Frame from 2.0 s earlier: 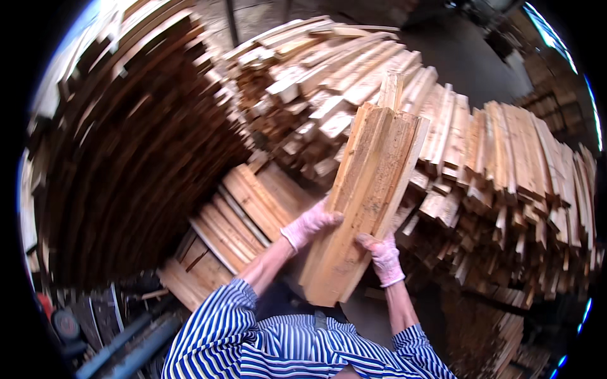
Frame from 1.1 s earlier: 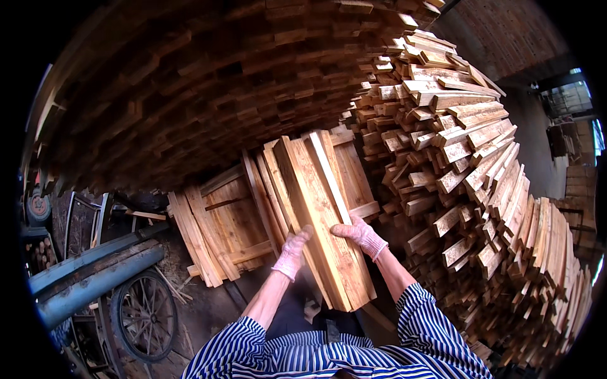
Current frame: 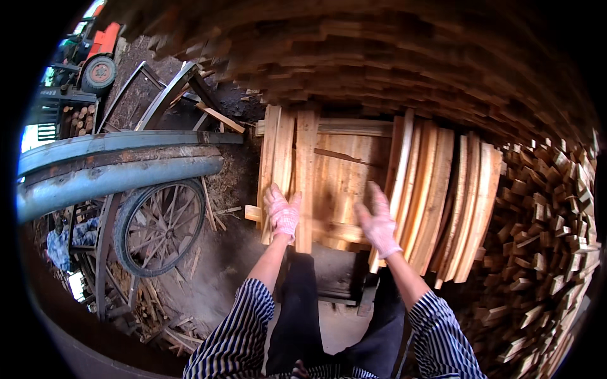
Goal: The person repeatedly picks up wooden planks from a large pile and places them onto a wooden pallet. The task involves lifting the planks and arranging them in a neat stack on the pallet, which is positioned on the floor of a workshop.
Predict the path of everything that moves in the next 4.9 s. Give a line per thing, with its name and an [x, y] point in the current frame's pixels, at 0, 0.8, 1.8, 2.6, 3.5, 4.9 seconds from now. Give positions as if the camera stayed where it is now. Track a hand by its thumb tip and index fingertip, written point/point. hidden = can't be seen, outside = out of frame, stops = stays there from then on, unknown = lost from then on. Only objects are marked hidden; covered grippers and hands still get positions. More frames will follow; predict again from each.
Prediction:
long pale wooden plank: [268, 171] [260, 176] [254, 174] [267, 162] [262, 160] [262, 158]
short whitish wooden plank: [283, 171] [286, 165] [290, 184] [360, 167] [273, 153] [273, 153]
tan wooden plank: [305, 178] [305, 178] [305, 178] [269, 166] [256, 154] [256, 154]
yellowish knotted wooden plank: [391, 185] [358, 174] [353, 176] [353, 176] [344, 170] [301, 166]
left hand: [305, 192]/[277, 180] [293, 185]/[280, 176] [263, 182]/[247, 167] [277, 164]/[257, 151] [269, 155]/[260, 141] [268, 150]/[259, 136]
right hand: [360, 202]/[376, 183] [347, 187]/[377, 168] [281, 195]/[306, 178] [355, 181]/[371, 157] [343, 170]/[365, 150] [306, 167]/[323, 154]

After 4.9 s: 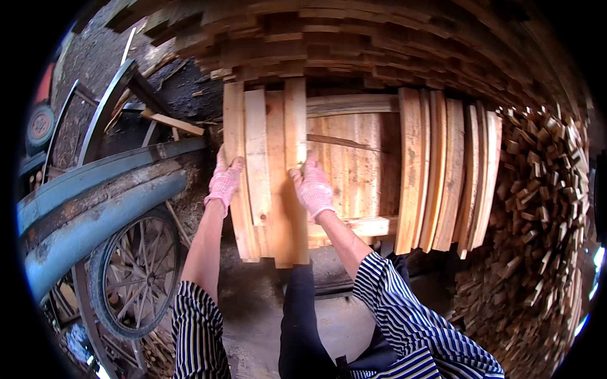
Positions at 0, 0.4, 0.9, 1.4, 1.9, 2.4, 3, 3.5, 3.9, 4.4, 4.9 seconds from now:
long pale wooden plank: [236, 171] [231, 175] [240, 170] [226, 175] [222, 171] [228, 171] [242, 174] stops
yellowish knotted wooden plank: [297, 171] [291, 176] [285, 171] stops
wooden plank with dark marks: [411, 169] [411, 169] [411, 169] [411, 169] [392, 172] [299, 170] stops
small bunch of wooden planks: [441, 172] [441, 172] [441, 172] [441, 172] [441, 172] [441, 172] [432, 163] [382, 177] [357, 182] [279, 199] [307, 202]
light brown wooden plank: hidden hidden hidden hidden hidden hidden hidden hidden [382, 169] [342, 165] [329, 180]
left hand: [240, 158]/[223, 143] [240, 158]/[224, 145] [243, 159]/[225, 147] [229, 162]/[216, 150] [229, 162]/[216, 150] [234, 161]/[224, 151] [424, 162]/[395, 147] [366, 178]/[360, 175] [353, 178]/[341, 175] [267, 192]/[267, 187] [299, 182]/[300, 187]
right hand: [296, 169]/[313, 148] [297, 173]/[309, 156] [282, 168]/[297, 151] [347, 162]/[367, 136] [378, 180]/[395, 151] [296, 170]/[319, 139] [432, 173]/[455, 165] [392, 193]/[403, 177] [375, 185]/[403, 160] [332, 171]/[362, 151] [319, 216]/[348, 174]

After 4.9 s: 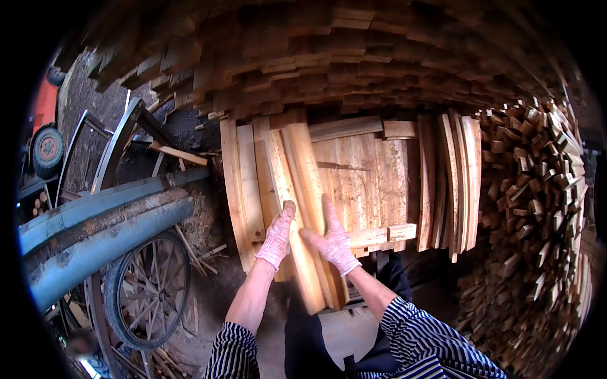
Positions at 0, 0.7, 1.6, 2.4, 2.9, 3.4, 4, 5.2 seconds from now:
small bunch of wooden planks: [293, 218] [329, 198] hidden hidden hidden hidden hidden hidden
light brown wooden plank: [314, 199] [300, 192] [300, 192] hidden hidden hidden hidden hidden
speckled pinkish wooden plank: hidden [359, 191] [377, 194] [294, 208] [299, 208] [299, 206] [314, 191] hidden
orange-tinted wooden plank: hidden hidden [428, 180] [399, 199] [399, 199] [371, 192] [367, 192] [381, 188]
pale wooden plank: hidden hidden [405, 190] [408, 189] [333, 191] [326, 191] stops
grey-edged wooden plank: hidden hidden hidden [442, 188] [442, 188] [442, 188] [442, 188] [418, 185]
speckled pale wooden plank: hidden hidden [459, 179] [459, 179] [459, 179] [459, 179] [459, 179] [467, 168]
left hand: [285, 202]/[291, 207] [331, 188]/[338, 188] [392, 198]/[379, 192] [305, 204]/[299, 200] [308, 204]/[302, 200] [308, 202]/[300, 197] [337, 212]/[314, 172] [424, 174]/[417, 179]
right hand: [305, 230]/[328, 192] [350, 220]/[370, 190] [415, 207]/[432, 179] [406, 204]/[418, 175] [337, 204]/[348, 180] [345, 181]/[362, 162] [346, 205]/[362, 180] [447, 191]/[456, 170]

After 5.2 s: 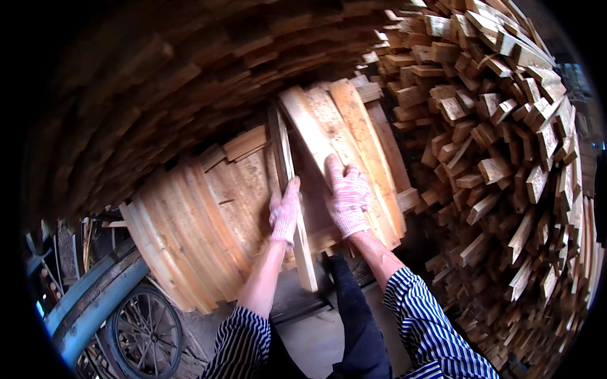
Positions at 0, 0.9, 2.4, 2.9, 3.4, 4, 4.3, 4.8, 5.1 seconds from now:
grey-edged wooden plank: [292, 194] [219, 221] [244, 210] stops
speckled pale wooden plank: [327, 159] [326, 177] [326, 177] [315, 171] [264, 207] [260, 204] stops
cream wooden plank: hidden hidden hidden [322, 185] [322, 185] [344, 170] [368, 155] [272, 199] [275, 196]
reddish wooden plank: hidden hidden hidden hidden hidden hidden hidden [335, 165] [321, 159]
left hand: [287, 182]/[288, 187] [222, 238]/[221, 223] [232, 239]/[197, 198] [230, 238]/[196, 199] stops
right hand: [326, 191]/[329, 160] [224, 256]/[233, 222] [307, 183]/[313, 157] [313, 185]/[319, 155] [288, 192]/[298, 172] [331, 189]/[335, 167] [352, 180]/[354, 153] [301, 185]/[311, 165] [330, 182]/[333, 156]

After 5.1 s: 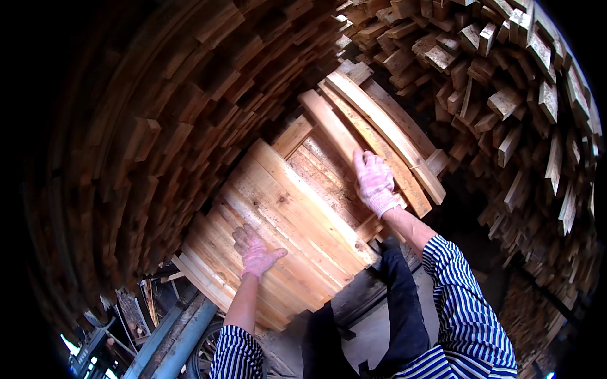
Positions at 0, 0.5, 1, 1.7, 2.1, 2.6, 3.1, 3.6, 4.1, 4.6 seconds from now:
reddish wooden plank: [351, 152] [392, 119] [324, 183] [345, 187] hidden hidden hidden hidden hidden hidden
rough golden wooden plank: [380, 147] [380, 147] [380, 147] [368, 177] [381, 186] hidden hidden hidden hidden hidden
bundle of wooden planks: hidden hidden hidden hidden hidden hidden hidden [555, 152] [316, 205] [283, 217]
right hand: [366, 170]/[361, 145] [397, 151]/[397, 121] [340, 189]/[337, 169] [347, 199]/[352, 169] unknown

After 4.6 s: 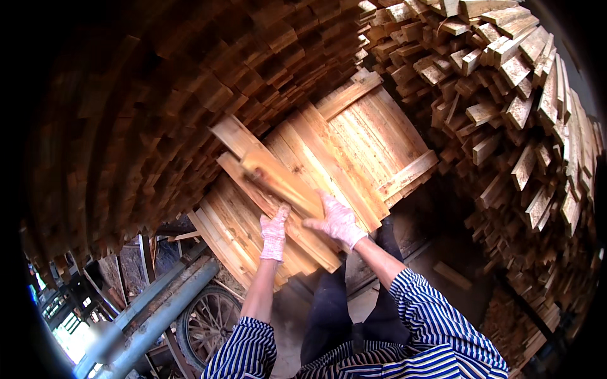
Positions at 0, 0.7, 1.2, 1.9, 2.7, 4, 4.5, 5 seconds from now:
bundle of wooden planks: [278, 194] [305, 182] [311, 181] [309, 176] [309, 176] hidden hidden hidden
narrow rough wooden plank: [280, 213] [306, 197] [342, 122] [212, 225] [266, 198] stops
bundle of wooden planks: hidden hidden hidden hidden [554, 64] [555, 121] [504, 139] [273, 198]
left hand: [284, 208]/[274, 205] [303, 193]/[300, 195] [316, 188]/[280, 196] [219, 235]/[234, 218] [313, 160]/[325, 158] [544, 145]/[526, 149] [449, 264]/[428, 185] [283, 206]/[288, 184]
right hand: [303, 223]/[318, 187] [326, 171]/[327, 152] [346, 146]/[357, 124] [263, 215]/[247, 208] [522, 123]/[550, 118] [554, 146]/[543, 138] [480, 202]/[465, 171] [315, 219]/[314, 167]

